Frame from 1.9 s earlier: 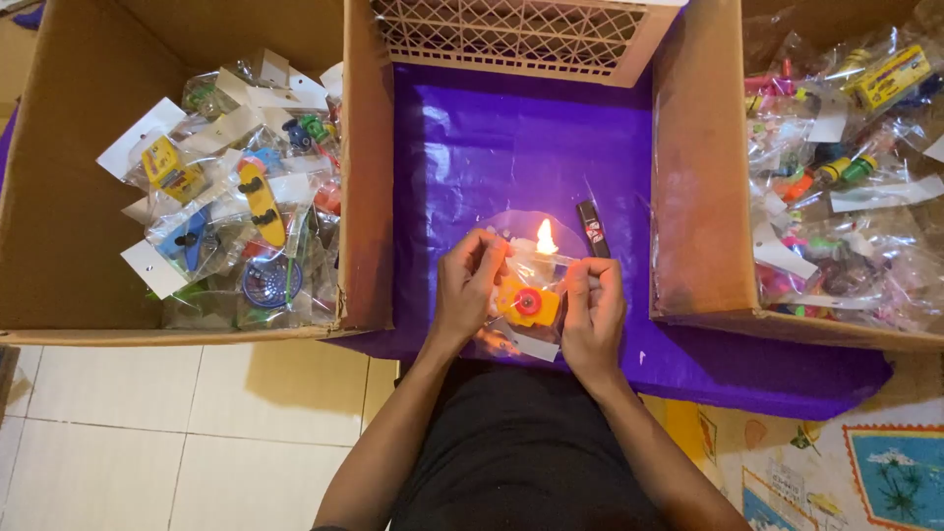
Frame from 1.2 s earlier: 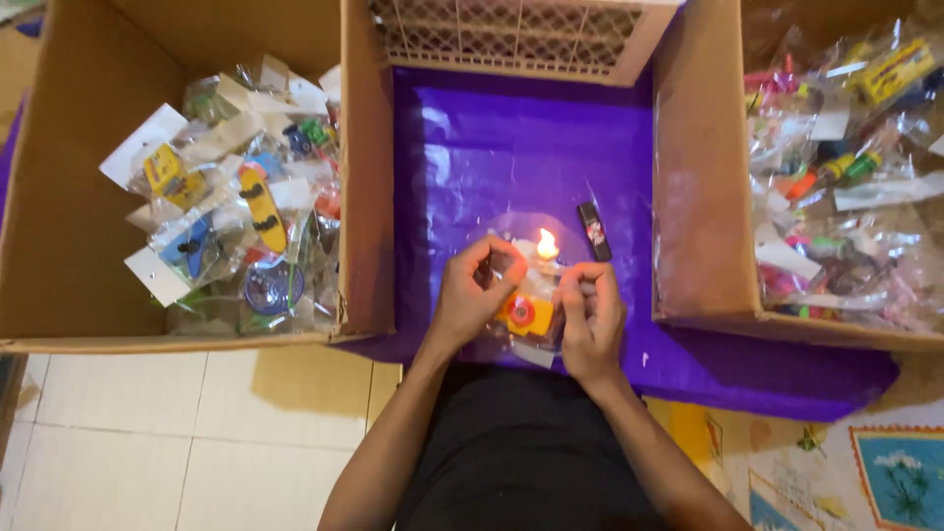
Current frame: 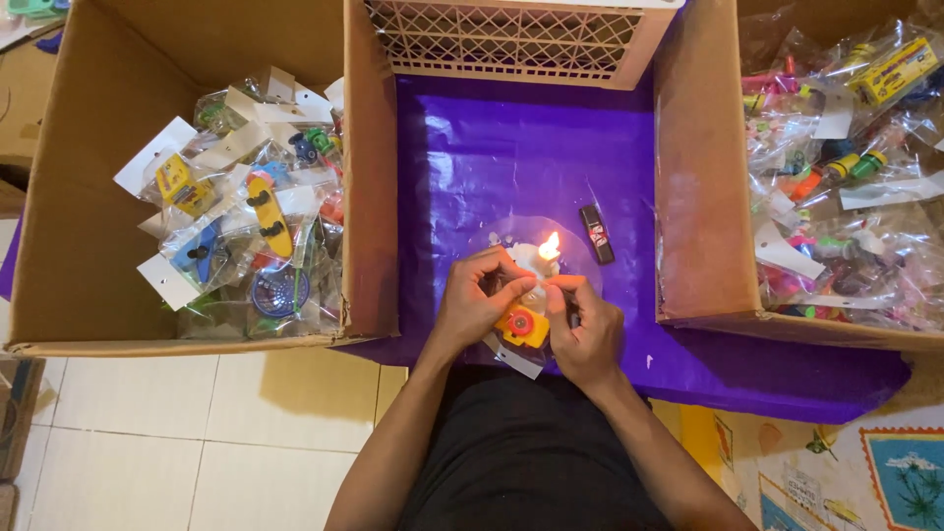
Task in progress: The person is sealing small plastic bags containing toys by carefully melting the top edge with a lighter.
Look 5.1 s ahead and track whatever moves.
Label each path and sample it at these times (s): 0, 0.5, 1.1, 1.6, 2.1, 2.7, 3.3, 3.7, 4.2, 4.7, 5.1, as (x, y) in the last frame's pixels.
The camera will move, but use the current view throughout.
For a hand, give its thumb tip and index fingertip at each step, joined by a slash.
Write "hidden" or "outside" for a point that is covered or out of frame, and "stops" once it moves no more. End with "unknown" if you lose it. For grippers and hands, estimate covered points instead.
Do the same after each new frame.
clear plastic bag with yellow toy camera: (522, 324) (523, 319) (521, 306) (523, 300) (520, 303) (519, 305) (523, 302) (514, 300) stops
left hand: (534, 282)/(528, 281) (523, 266)/(525, 272) (515, 248)/(522, 249) (505, 245)/(507, 251) (502, 247)/(505, 236) (506, 248)/(509, 230) (503, 246)/(507, 245) (495, 241)/(498, 245) (478, 252)/(481, 260) (490, 255)/(499, 248) (523, 270)/(526, 266)
right hand: (555, 288)/(548, 289) (567, 285)/(557, 294) (573, 278)/(560, 289) (581, 269)/(562, 276) (575, 269)/(559, 282) (575, 268)/(558, 283) (582, 268)/(564, 281) (570, 269)/(557, 281) (555, 270)/(553, 280) (548, 268)/(548, 271) (549, 273)/(551, 263)

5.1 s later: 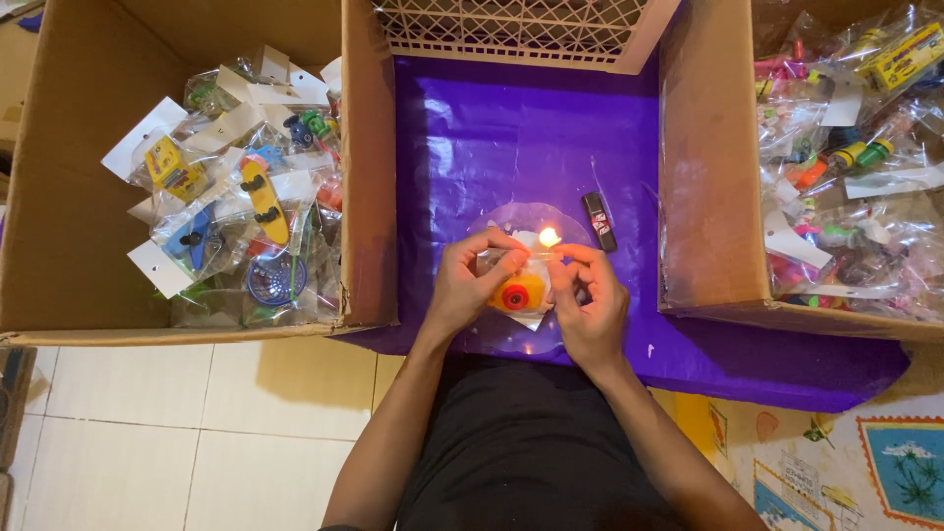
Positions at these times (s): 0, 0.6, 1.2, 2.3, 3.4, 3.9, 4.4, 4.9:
left hand: (527, 259)/(529, 254) (524, 247)/(529, 249) (499, 229)/(501, 225) (512, 236)/(510, 236) (526, 255)/(527, 250) (529, 254)/(531, 254) (508, 237)/(511, 234) (490, 234)/(504, 231)
right hand: (553, 262)/(555, 252) (586, 262)/(572, 267) (570, 258)/(565, 262) (587, 261)/(573, 265) (581, 262)/(566, 273) (580, 267)/(573, 272) (577, 263)/(565, 270) (559, 266)/(555, 261)

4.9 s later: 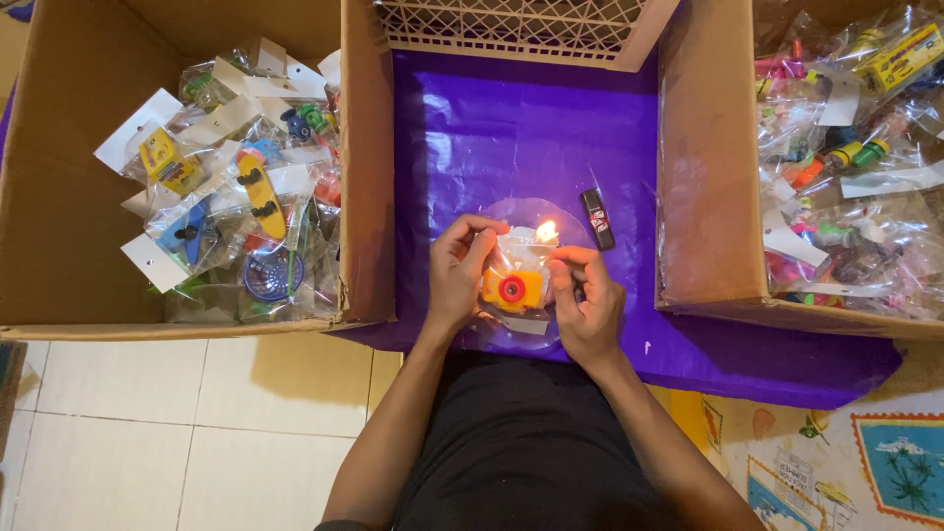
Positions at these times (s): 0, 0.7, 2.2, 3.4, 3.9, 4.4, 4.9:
clear plastic bag with yellow toy camera: (513, 288) (515, 293) (535, 290) (535, 297) (528, 285) (522, 280) (518, 288)
left hand: (489, 230)/(503, 226) (526, 250)/(524, 249) (524, 241)/(526, 234) (529, 244)/(531, 249) (517, 231)/(518, 234) (504, 225)/(506, 226) (495, 233)/(508, 241)
right hand: (558, 262)/(554, 258) (548, 266)/(548, 260) (597, 264)/(593, 268) (594, 278)/(588, 298) (590, 265)/(578, 282) (576, 268)/(570, 267) (566, 260)/(563, 265)

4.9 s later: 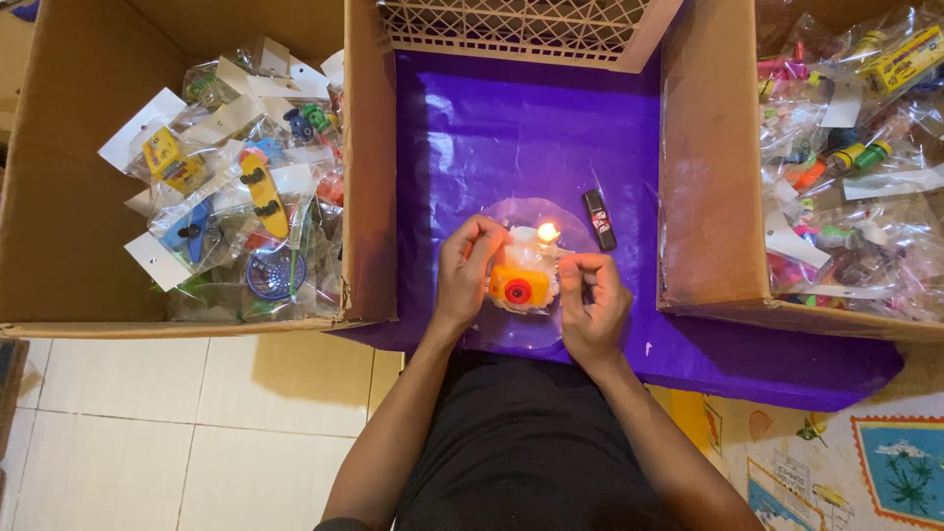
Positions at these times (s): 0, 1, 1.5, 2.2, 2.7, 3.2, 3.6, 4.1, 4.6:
clear plastic bag with yellow toy camera: (519, 288) (519, 299) (520, 298) (522, 299) (520, 297) (525, 300) (529, 301) (544, 306) (547, 299)
left hand: (497, 233)/(510, 240) (519, 247)/(516, 255) (520, 250)/(518, 257) (522, 249)/(520, 257) (523, 247)/(520, 252) (527, 250)/(524, 257) (527, 253)/(530, 257) (528, 263)/(534, 260) (529, 254)/(528, 259)
right hand: (568, 260)/(565, 265) (596, 259)/(556, 314) (573, 291)/(549, 285) (598, 254)/(594, 253) (623, 247)/(606, 234) (624, 280)/(613, 281) (607, 267)/(616, 246) (576, 265)/(579, 246) (584, 259)/(585, 252)

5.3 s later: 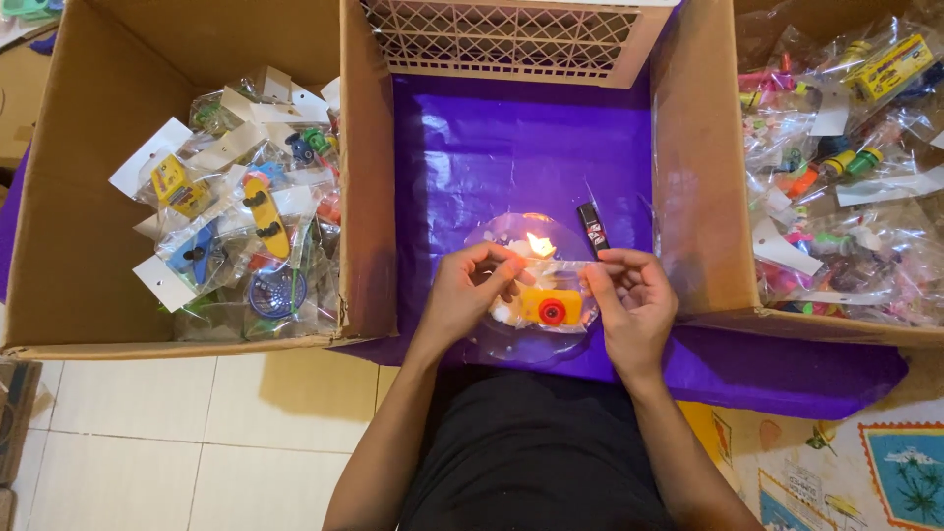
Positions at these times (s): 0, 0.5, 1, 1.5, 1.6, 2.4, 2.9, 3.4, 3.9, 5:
clear plastic bag with yellow toy camera: (550, 305) (547, 300) (532, 297) (523, 301) (542, 306) (538, 296) (520, 296) (516, 311) (517, 327) (536, 328)
left hand: (520, 260)/(523, 266) (516, 254)/(519, 257) (501, 253)/(504, 253) (495, 254)/(496, 254) (515, 257)/(514, 259) (513, 250)/(513, 251) (490, 246)/(491, 251) (465, 260)/(475, 262) (523, 297)/(520, 291) (521, 300)/(519, 283)
right hand: (594, 264)/(603, 252) (595, 259)/(611, 246) (574, 254)/(599, 265) (566, 262)/(591, 272) (591, 268)/(613, 281) (586, 259)/(608, 272) (563, 254)/(585, 261) (554, 266)/(578, 270) (541, 291)/(564, 290) (556, 284)/(563, 282)

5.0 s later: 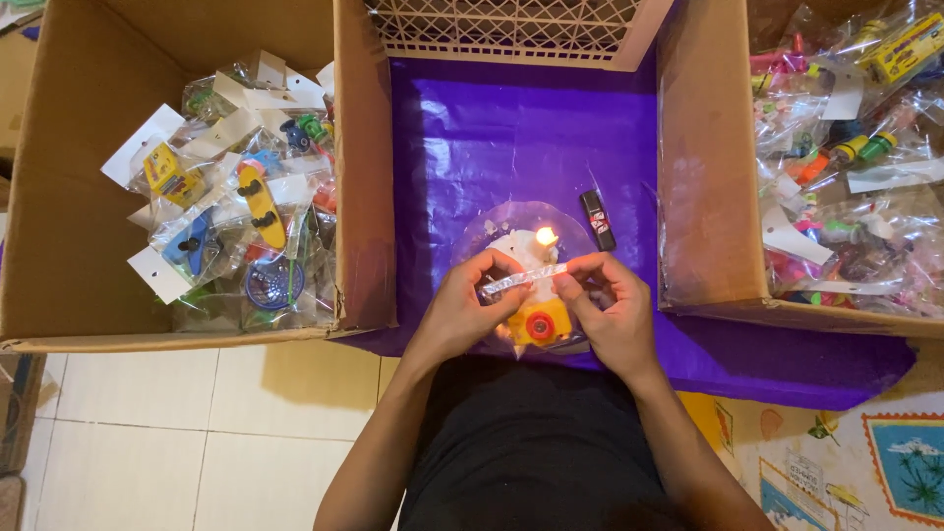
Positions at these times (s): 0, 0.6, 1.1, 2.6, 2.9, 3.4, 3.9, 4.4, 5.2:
clear plastic bag with yellow toy camera: (537, 320) (533, 317) (543, 314) (533, 287) (522, 286) (522, 296) (542, 291) (524, 289) (522, 304)
left hand: (521, 291)/(519, 274) (514, 285)/(518, 262) (517, 275)/(518, 256) (503, 239)/(480, 215) (490, 238)/(468, 219) (493, 247)/(470, 230) (512, 244)/(492, 225) (489, 242)/(472, 227) (528, 301)/(524, 241)
right hand: (557, 275)/(564, 273) (564, 279)/(576, 246) (582, 281)/(582, 283) (587, 248)/(583, 266) (575, 243)/(570, 262) (576, 261)/(572, 278) (595, 251)/(592, 270) (573, 249)/(569, 265) (558, 271)/(557, 279)

